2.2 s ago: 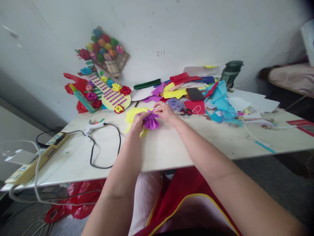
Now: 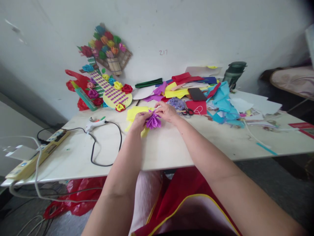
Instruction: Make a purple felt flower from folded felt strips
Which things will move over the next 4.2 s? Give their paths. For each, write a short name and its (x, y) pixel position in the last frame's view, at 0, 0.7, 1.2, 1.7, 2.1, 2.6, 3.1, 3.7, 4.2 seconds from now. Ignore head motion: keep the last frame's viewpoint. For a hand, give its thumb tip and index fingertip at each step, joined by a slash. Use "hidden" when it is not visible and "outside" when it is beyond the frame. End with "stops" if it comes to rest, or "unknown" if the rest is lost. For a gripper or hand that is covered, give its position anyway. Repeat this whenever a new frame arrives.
right hand: (156, 113)/(155, 115) (157, 113)/(156, 114) (156, 112)/(155, 114) (156, 110)/(154, 113) (156, 112)/(155, 112) (158, 113)/(160, 114) (156, 115)/(162, 119) stops

